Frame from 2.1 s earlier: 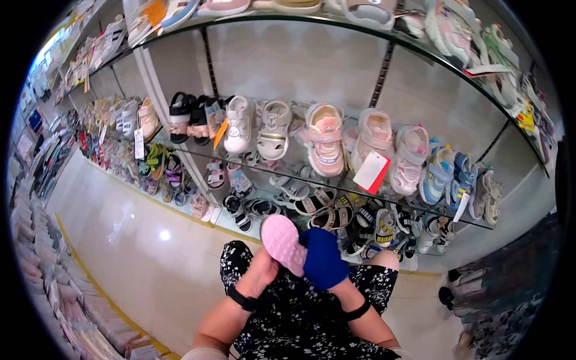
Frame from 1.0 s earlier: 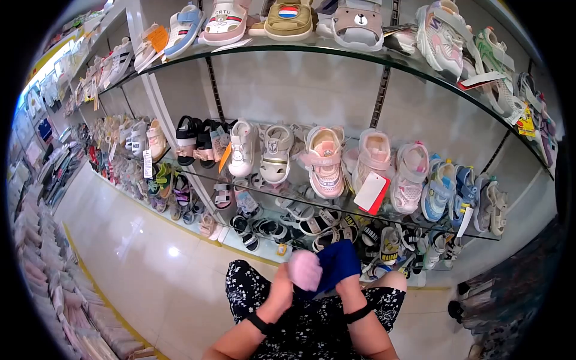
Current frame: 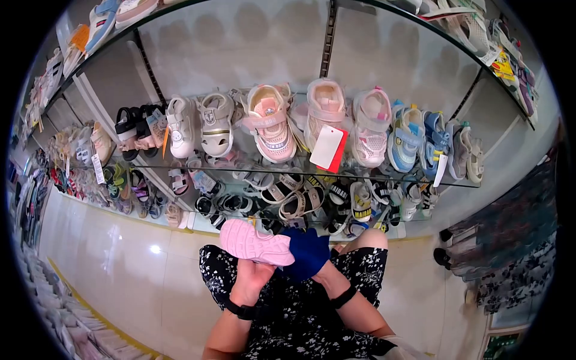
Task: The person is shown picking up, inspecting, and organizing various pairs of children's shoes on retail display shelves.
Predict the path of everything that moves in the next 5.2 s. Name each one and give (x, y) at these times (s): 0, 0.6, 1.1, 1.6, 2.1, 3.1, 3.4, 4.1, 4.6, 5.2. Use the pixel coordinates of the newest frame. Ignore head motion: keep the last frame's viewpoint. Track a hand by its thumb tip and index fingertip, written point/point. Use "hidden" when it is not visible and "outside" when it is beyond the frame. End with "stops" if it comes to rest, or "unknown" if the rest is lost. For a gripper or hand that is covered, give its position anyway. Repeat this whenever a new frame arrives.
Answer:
blue cleaning cloth: (305, 253) (309, 255) (310, 257) (292, 258) (255, 225) (225, 250) (226, 253) (212, 246) (236, 209) (219, 195)
pink and white sandal with tag: (256, 244) (273, 253) (267, 256) (270, 258) (190, 228) (184, 269) stops
left hand: (249, 236)/(265, 231) (264, 242)/(275, 239) (258, 241)/(269, 243) (243, 249)/(254, 243) (161, 236)/(163, 239) (219, 257)/(218, 241) (201, 239)/(212, 233) (200, 237)/(210, 226) (146, 221)/(143, 213) (156, 225)/(157, 221)
right hand: (284, 252)/(286, 243) (289, 255)/(288, 248) (290, 261)/(287, 256) (267, 265)/(256, 247) (247, 210)/(244, 191) (203, 269)/(191, 256) (243, 257)/(225, 239) (233, 258)/(223, 216) (230, 204)/(221, 190) (220, 209)/(209, 197)

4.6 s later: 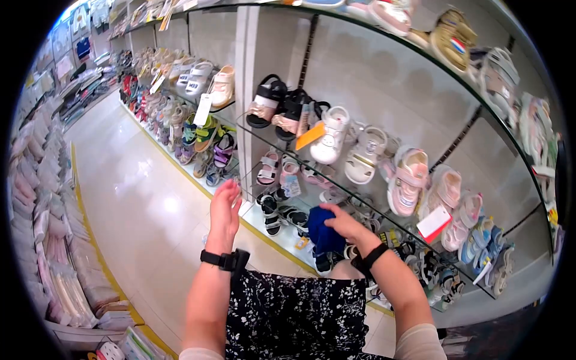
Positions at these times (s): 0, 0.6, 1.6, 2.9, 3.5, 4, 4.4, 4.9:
blue cleaning cloth: (325, 230) (302, 207) (258, 210) (290, 214) (275, 257) stops
pink sandal with white and black straps: (268, 167) (268, 167) (240, 184) (224, 207) (237, 209) (243, 209) stops
pink sandal with grey and white straps: (289, 176) (289, 176) (289, 176) (289, 176) (290, 172) (288, 179) (304, 207) (302, 210)
left hand: (236, 192)/(233, 182) (240, 201)/(241, 197) (227, 203)/(222, 199) (211, 200)/(206, 197) (223, 199)/(219, 192) (232, 203)/(227, 195) (234, 201)/(229, 195) (236, 201)/(233, 193)
right hand: (324, 224)/(319, 206) (296, 218)/(292, 203) (248, 198)/(246, 190) (292, 215)/(282, 212) (286, 178)/(287, 169) (295, 190)/(298, 185) (319, 192)/(314, 189) (307, 207)/(311, 197)

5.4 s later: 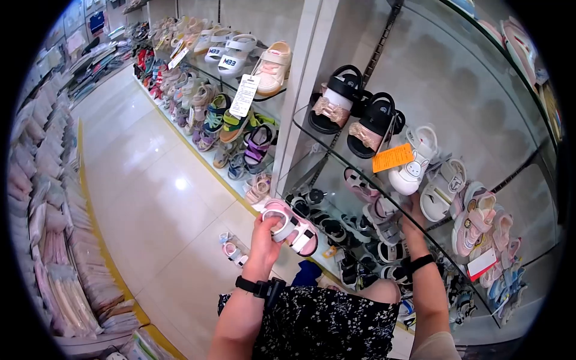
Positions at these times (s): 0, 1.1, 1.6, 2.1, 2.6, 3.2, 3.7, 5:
blue cleaning cloth: (307, 274) (303, 279) (299, 278) (307, 220) (307, 189) (316, 216) (327, 266) (331, 241)
pink sandal with white and black straps: (290, 228) (209, 245) (237, 243) (252, 233) (264, 239) (269, 233) (280, 232) (312, 165)
left hand: (276, 219)/(273, 207) (194, 239)/(195, 228) (222, 229)/(221, 222) (237, 226)/(227, 217) (253, 228)/(244, 214) (261, 220)/(259, 209) (277, 221)/(268, 211) (211, 199)/(208, 189)
right hand: (403, 207)/(408, 193) (309, 278)/(309, 268) (302, 276)/(302, 276) (349, 206)/(346, 198) (315, 169)/(322, 157) (331, 213)/(331, 204) (328, 249)/(324, 237) (332, 219)/(330, 211)

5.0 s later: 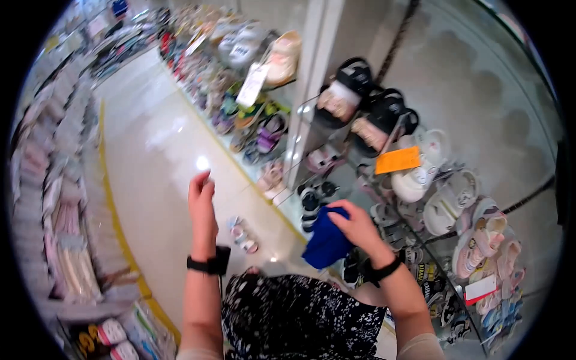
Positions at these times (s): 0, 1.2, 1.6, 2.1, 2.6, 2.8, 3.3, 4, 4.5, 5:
blue cleaning cloth: (328, 238) (338, 255) (336, 249) (339, 254) (348, 263) (360, 270) (347, 321) (367, 299) (368, 287) (341, 273)
pink and white sandal with tag: (243, 238) (245, 249) (246, 249) (244, 238) (264, 242) (268, 266) (289, 293) (321, 172) stops
left hand: (212, 183)/(211, 173) (239, 247)/(237, 246) (244, 253)/(238, 245) (243, 244)/(236, 233) (270, 248)/(271, 223) (293, 280)/(294, 251) (306, 303)/(320, 279) (327, 184)/(328, 169) (334, 191)/(333, 166) (345, 250)/(349, 249)
right hand: (331, 216)/(330, 208) (348, 245)/(346, 237) (344, 243)/(343, 236) (344, 243)/(342, 238) (355, 245)/(353, 237) (367, 261)/(361, 248) (352, 305)/(356, 282) (379, 286)/(373, 273) (378, 274)/(373, 262) (398, 225)/(402, 216)

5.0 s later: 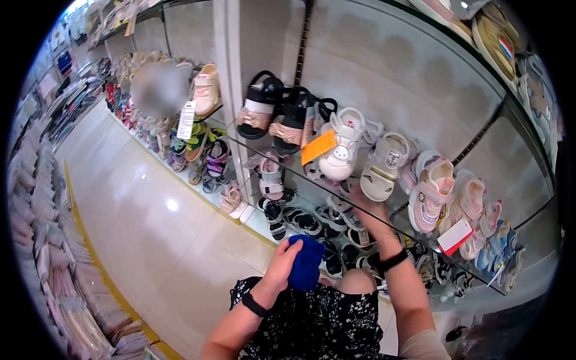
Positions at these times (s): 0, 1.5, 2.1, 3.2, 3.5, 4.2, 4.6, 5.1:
blue cleaning cloth: (305, 262) (284, 298) (274, 296) (269, 263) (266, 262) (249, 245) (251, 242) (254, 240)
pink and white sandal with tag: (271, 176) (271, 176) (271, 176) (271, 176) (271, 176) (285, 203) (286, 214) (283, 216)
pink sandal with grey and white straps: (354, 190) (293, 247) (289, 247) (284, 217) (248, 211) (221, 207) (227, 203) (232, 201)
left hand: (301, 240)/(307, 239) (280, 271)/(284, 260) (267, 269)/(275, 264) (266, 235)/(270, 235) (248, 237)/(253, 233) (227, 229)/(233, 226) (231, 225)/(237, 221) (236, 222)/(243, 220)
right hand: (349, 205)/(352, 196) (338, 250)/(340, 235) (331, 228)/(328, 215) (311, 213)/(305, 208) (310, 194)/(308, 189) (289, 204)/(299, 198) (293, 216)/(305, 208) (279, 160)/(281, 152)

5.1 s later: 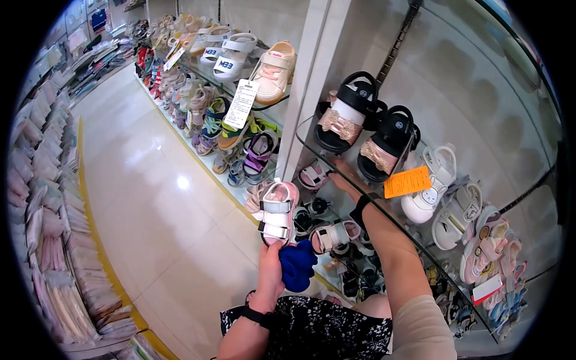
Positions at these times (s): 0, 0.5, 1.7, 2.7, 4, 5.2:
blue cleaning cloth: (297, 265) (293, 266) (296, 275) (306, 273) stops
pink and white sandal with tag: (335, 237) (335, 237) (335, 237) (335, 237) (320, 202) (314, 210)
pink sandal with white and black straps: (316, 174) (384, 193) hidden hidden hidden hidden
pink sandal with grey and white straps: (278, 214) (273, 215) (301, 222) (312, 178) stops
left hand: (279, 240)/(287, 239) (274, 242)/(281, 240) (292, 246)/(291, 243) (303, 246)/(302, 236) (294, 241)/(294, 232) (299, 242)/(301, 234)
right hand: (329, 171)/(332, 164) (396, 195)/(403, 188) (334, 234)/(335, 213) (323, 177)/(325, 183) (329, 211)/(333, 201) (326, 203)/(333, 199)

